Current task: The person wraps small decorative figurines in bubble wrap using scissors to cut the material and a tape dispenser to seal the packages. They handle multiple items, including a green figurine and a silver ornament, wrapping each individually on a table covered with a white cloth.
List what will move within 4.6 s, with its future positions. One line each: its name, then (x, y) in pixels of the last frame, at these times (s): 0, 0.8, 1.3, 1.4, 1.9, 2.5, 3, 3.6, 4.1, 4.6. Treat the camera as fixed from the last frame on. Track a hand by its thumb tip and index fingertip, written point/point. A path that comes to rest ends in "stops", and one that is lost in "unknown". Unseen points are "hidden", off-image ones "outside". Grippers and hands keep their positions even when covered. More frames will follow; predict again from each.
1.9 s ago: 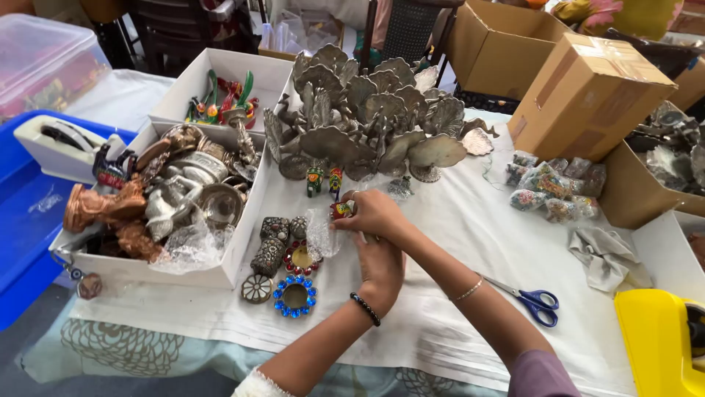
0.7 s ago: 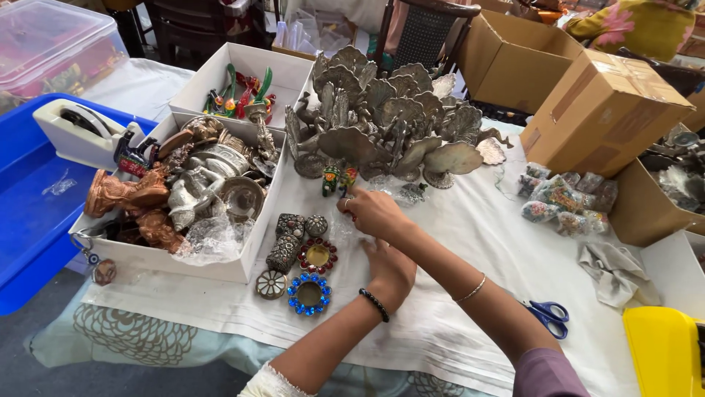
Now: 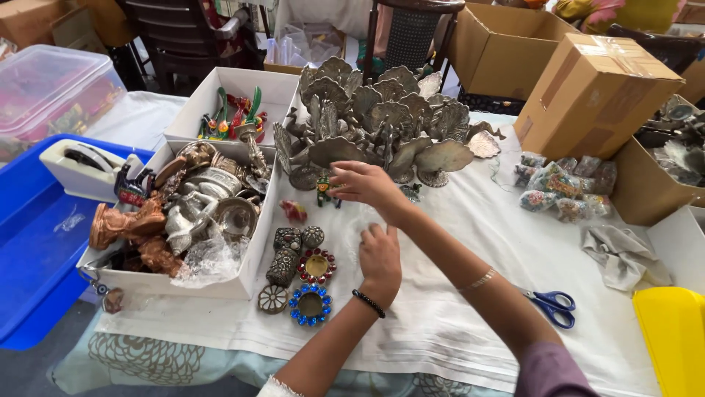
clear bubble wrap sheet: (356, 234) (462, 278) (473, 243) (467, 226) (470, 219) (472, 229) (466, 247) (474, 257) (462, 257) (457, 259)
blue-handled scissors: (544, 302) (544, 302) (544, 302) (544, 302) (544, 302) (544, 302) (544, 302) (568, 355) (564, 373) (530, 354)
left hand: (385, 240)/(384, 223) (457, 316)/(475, 316) (417, 249)/(418, 240) (417, 235)/(412, 225) (408, 242)/(399, 231) (398, 255)/(412, 260) (423, 297)/(424, 288) (451, 302)/(478, 288) (448, 303)/(482, 282) (443, 303)/(487, 280)
right hand: (338, 171)/(332, 170) (494, 265)/(473, 222) (514, 246)/(516, 232) (520, 241)/(519, 230) (559, 216)/(548, 221) (544, 242)/(540, 243) (513, 263)/(508, 245) (584, 374)/(580, 346) (588, 396)/(578, 375) (547, 355)/(522, 384)

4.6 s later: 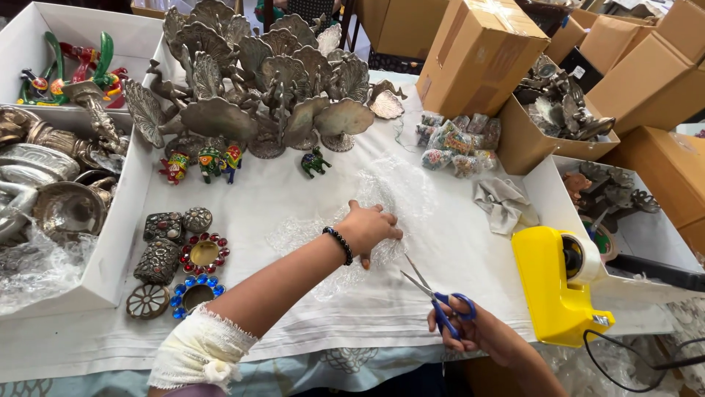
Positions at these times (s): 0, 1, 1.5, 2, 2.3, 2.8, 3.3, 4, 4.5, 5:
clear bubble wrap sheet: (372, 221) (345, 235) (344, 237) (343, 239) (341, 241) (339, 245) (341, 249) (342, 252) (340, 242) (333, 239)
blue-handled scissors: (438, 300) (414, 279) (415, 283) (406, 267) (415, 268) (420, 271) (410, 258) (412, 251) (408, 255) (393, 231)
left hand: (361, 265)/(401, 237) (359, 265)/(404, 236) (357, 266)/(402, 236) (360, 267)/(400, 234) (357, 264)/(401, 233) (359, 263)/(407, 232) (361, 265)/(405, 233) (360, 270)/(406, 231) (345, 232)/(374, 210) (340, 234)/(372, 213)
right hand: (452, 298)/(433, 327) (422, 278)/(411, 302) (419, 287)/(410, 309) (399, 268)/(393, 291) (409, 272)/(403, 292) (411, 278)/(408, 297) (396, 261)/(395, 282) (397, 257)/(399, 277) (397, 258)/(396, 280) (384, 232)/(384, 255)

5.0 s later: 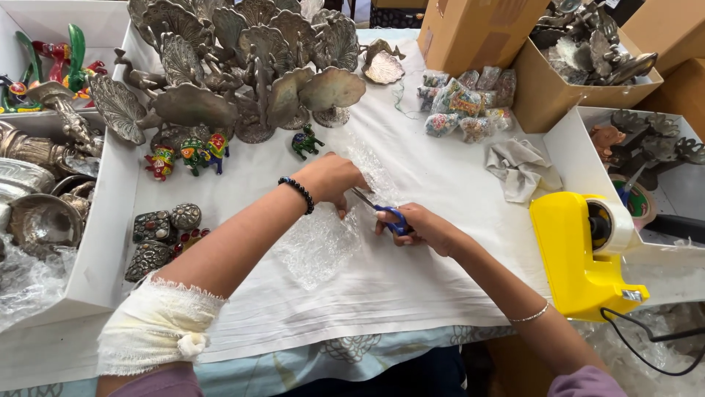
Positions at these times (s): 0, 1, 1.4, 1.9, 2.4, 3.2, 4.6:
clear bubble wrap sheet: (331, 223) (326, 225) (327, 230) (354, 228) (353, 222) (344, 202) (344, 207)
clear bubble wrap offcut: hidden hidden hidden hidden hidden (213, 143) (62, 264)
blue-handled scissors: (382, 212) (379, 205) (368, 215) (434, 184) stops
left hand: (338, 217)/(370, 192) (338, 214)/(374, 191) (332, 225)/(363, 188) (350, 216)/(350, 202) (356, 224)/(350, 209) (163, 146)/(156, 139) (194, 214)/(187, 207)
right hand: (379, 212)/(382, 236) (375, 203)/(379, 226) (370, 219)/(369, 232) (448, 194)/(449, 178) (455, 189)/(451, 181) (382, 224)/(366, 205) (384, 228)/(368, 207)

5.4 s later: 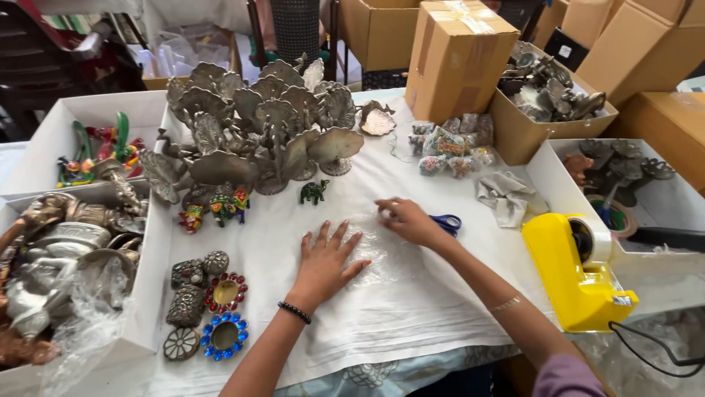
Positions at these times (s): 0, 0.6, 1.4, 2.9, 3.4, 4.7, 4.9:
dark green elephant figurine: (314, 192) (314, 192) (314, 192) (283, 183) (361, 231) (344, 234) (346, 233)
clear bubble wrap sheet: (374, 251) (357, 234) (354, 242) (340, 236) (330, 242) (334, 252) (335, 252)
left hand: (368, 263)/(359, 232) (366, 269)/(343, 208) (337, 226)/(328, 226) (368, 269)/(362, 242) (367, 270)/(362, 238) (318, 289)/(331, 267) (313, 297)/(330, 262)
right hand: (381, 219)/(376, 203) (365, 229)/(365, 206) (373, 236)/(370, 201) (284, 195)/(284, 186) (356, 218)/(355, 217) (348, 250)/(346, 224) (347, 248)/(346, 223)

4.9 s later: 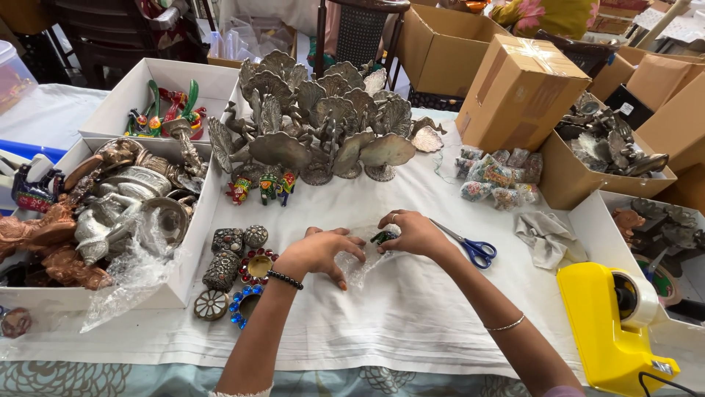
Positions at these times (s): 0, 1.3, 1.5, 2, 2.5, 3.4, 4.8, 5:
clear bubble wrap sheet: (368, 254) (382, 256) (378, 257) (387, 252) (381, 245) (378, 245) (381, 247) (383, 248)
left hand: (339, 292)/(361, 262) (373, 261)/(371, 254) (374, 252)/(385, 236) (376, 253)/(382, 235) (372, 238)/(377, 241) (358, 222)/(358, 216) (390, 268)/(371, 237) (385, 264)/(381, 246)
right hand: (381, 252)/(383, 228) (400, 280)/(396, 275) (396, 279)/(393, 271) (380, 286)/(378, 283) (382, 236)/(383, 228) (383, 236)/(392, 227) (393, 254)/(387, 249) (396, 261)/(389, 254)

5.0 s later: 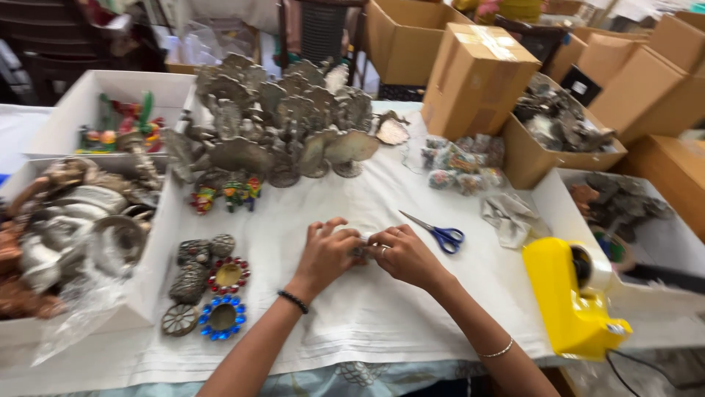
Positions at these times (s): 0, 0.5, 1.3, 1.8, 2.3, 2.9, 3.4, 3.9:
clear bubble wrap sheet: (361, 247) (376, 243) (372, 243) (372, 243) (372, 240) (371, 241) stops
strip of clear tape: hidden hidden hidden (607, 301) (607, 322) (609, 327) (607, 329) (589, 351)
right hand: (375, 258)/(368, 253) (644, 307)/(648, 307) (606, 314)/(614, 312) (615, 318)/(632, 306) (626, 345)/(639, 344) (624, 347)/(637, 348) (613, 345)/(629, 342) (610, 354)/(628, 358)

